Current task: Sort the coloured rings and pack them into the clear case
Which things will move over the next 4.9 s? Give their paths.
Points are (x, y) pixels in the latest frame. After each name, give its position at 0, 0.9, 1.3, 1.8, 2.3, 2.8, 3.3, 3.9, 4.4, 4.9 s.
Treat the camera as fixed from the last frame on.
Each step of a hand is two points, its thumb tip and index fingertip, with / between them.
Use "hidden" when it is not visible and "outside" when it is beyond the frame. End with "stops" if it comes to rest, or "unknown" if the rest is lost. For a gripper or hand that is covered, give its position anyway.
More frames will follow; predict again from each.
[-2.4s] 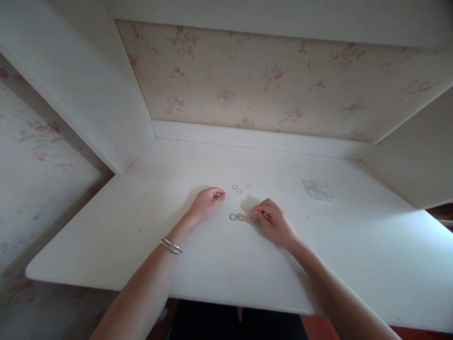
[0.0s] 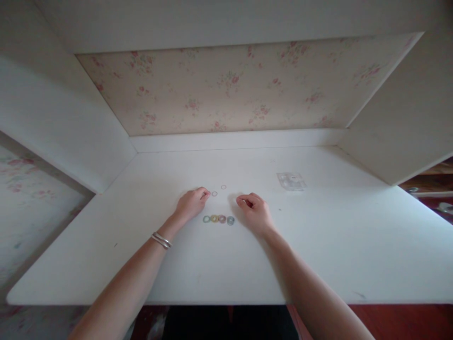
grey-purple ring: (214, 194) (214, 194) (214, 194) (214, 194) (214, 194) (214, 194) (214, 194) (215, 194) (231, 217) (230, 220)
left hand: (209, 194)/(209, 195) (221, 222)/(227, 222) (203, 217)/(206, 214) (203, 221)/(207, 219) (228, 225)/(232, 226) (219, 220)/(227, 217) (187, 204)/(193, 203) (188, 204)/(195, 203) (189, 203)/(195, 202) (193, 204)/(196, 203)
right hand: (240, 200)/(236, 202) (239, 201)/(236, 203) (239, 201)/(236, 203) (238, 201)/(235, 203) (238, 201)/(235, 203) (238, 202)/(235, 204) (233, 200)/(231, 202) (216, 195)/(215, 199) (234, 215)/(230, 216) (237, 221)/(232, 223)

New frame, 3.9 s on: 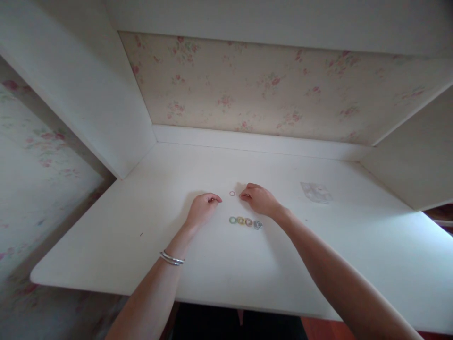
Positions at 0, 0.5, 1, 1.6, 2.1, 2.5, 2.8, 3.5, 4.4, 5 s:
red ring: (232, 193) (232, 193) (232, 193) (232, 193) (232, 193) (232, 193) (232, 193) (233, 193) (236, 198) (251, 221)
grey-purple ring: (240, 195) (261, 221) (261, 224) hidden hidden hidden hidden hidden hidden hidden
pale pink ring: (247, 189) (247, 189) (247, 189) (247, 189) (255, 199) (248, 220) (248, 221) hidden hidden hidden
left hand: (215, 201)/(222, 202) (217, 201)/(221, 200) (221, 202)/(222, 201) (225, 203)/(225, 202) (226, 204)/(227, 204) (226, 205)/(227, 204) (226, 205)/(227, 205) (236, 197)/(236, 198) (239, 199)/(239, 200) (253, 221)/(255, 223)
right hand: (243, 196)/(241, 200) (268, 220)/(261, 220) (271, 227)/(262, 227) (253, 192)/(247, 190) (258, 200)/(253, 202) (256, 222)/(251, 223) (255, 224)/(250, 226) (284, 194)/(278, 194) (281, 196)/(274, 196) (280, 196)/(273, 196)

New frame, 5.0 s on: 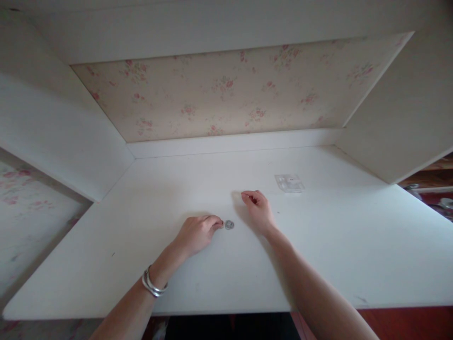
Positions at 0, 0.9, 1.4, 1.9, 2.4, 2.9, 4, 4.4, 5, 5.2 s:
clear compartment case: (289, 183) (289, 183) (287, 185) (285, 184) (217, 202) (213, 207) (212, 208) (212, 209) (200, 200) (202, 201)
clear case lid: (289, 181) (289, 181) (288, 183) (286, 182) (219, 200) (216, 205) (217, 207) (218, 207) (245, 193) (250, 186)
left hand: (219, 223)/(224, 225) (204, 207)/(205, 208) (200, 205)/(201, 207) (201, 206)/(202, 207) (216, 220)/(206, 194) (213, 218)/(205, 194) (214, 220)/(206, 197) (215, 221)/(205, 197) (203, 210)/(192, 190) (205, 211)/(195, 190)
right hand: (244, 195)/(240, 195) (243, 195)/(240, 196) (281, 186)/(290, 180) (280, 185)/(296, 177) (219, 207)/(226, 190) (214, 214)/(217, 196) (215, 216)/(218, 201) (215, 216)/(218, 202) (245, 197)/(253, 187) (256, 189)/(255, 188)

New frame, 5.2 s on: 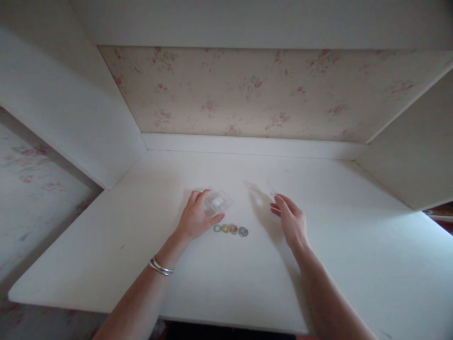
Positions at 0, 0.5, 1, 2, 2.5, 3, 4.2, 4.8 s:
clear compartment case: (217, 203) (219, 200) (221, 202) (230, 204) (233, 207) stops
clear case lid: (269, 194) (282, 196) (281, 199) (283, 200) stops
left hand: (221, 214)/(211, 191) (221, 211)/(213, 188) (219, 214)/(217, 195) (220, 214)/(228, 208) (220, 217)/(227, 213) (218, 234)/(220, 234) (229, 200)/(230, 203) (214, 222)/(214, 228)
right hand: (278, 199)/(274, 196) (292, 198)/(294, 196) (289, 203)/(291, 199) (278, 203)/(277, 198) (252, 212)/(245, 207) (247, 217)/(242, 209) (248, 216)/(242, 209) (252, 215)/(248, 212)

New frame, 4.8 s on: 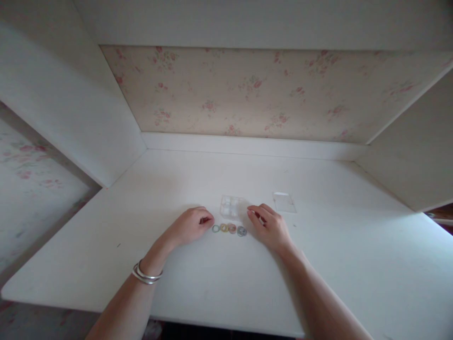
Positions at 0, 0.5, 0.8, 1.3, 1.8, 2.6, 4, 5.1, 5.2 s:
green rings: (216, 229) (215, 228) (214, 229) (230, 211) (230, 200) stops
yellow rings: (224, 228) (224, 228) (224, 228) (224, 228) (224, 228) (224, 228) (223, 230) (240, 202) (241, 201)
left hand: (213, 221)/(213, 227) (212, 217)/(213, 223) (211, 216)/(214, 222) (213, 228)/(215, 230) (211, 235)/(214, 236) (213, 217)/(211, 222) (218, 206)/(219, 207) (221, 220)/(224, 223) (222, 226)/(225, 229)
right hand: (251, 214)/(247, 211) (217, 234)/(219, 235) (218, 233)/(218, 237) (230, 210)/(228, 212) (231, 199)/(228, 200) (249, 196)/(246, 198) (228, 232)/(229, 238) (243, 203)/(239, 204) (245, 202)/(241, 203)

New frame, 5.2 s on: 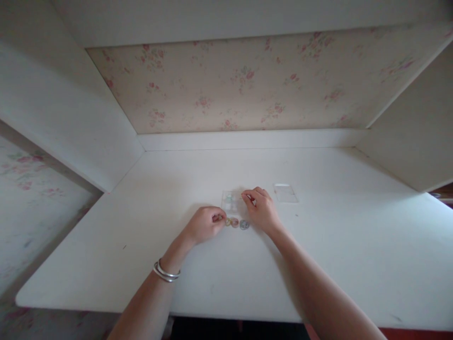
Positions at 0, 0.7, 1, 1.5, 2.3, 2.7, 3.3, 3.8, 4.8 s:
yellow rings: (227, 222) (229, 223) (229, 223) (230, 223) (227, 223) (227, 223) (227, 223) (226, 225) (238, 200)
left hand: (223, 221)/(227, 224) (228, 226)/(230, 226) (227, 227)/(232, 226) (228, 226)/(232, 225) (225, 221)/(226, 224) (234, 203)/(234, 205) (227, 192)/(227, 192) (218, 201)/(219, 202) (222, 214)/(224, 217)
right hand: (245, 196)/(241, 198) (244, 196)/(240, 198) (245, 195)/(240, 196) (245, 194)/(240, 196) (249, 190)/(244, 191) (252, 188)/(246, 190) (251, 190)/(245, 192) (230, 228)/(232, 233) (239, 200)/(236, 202)

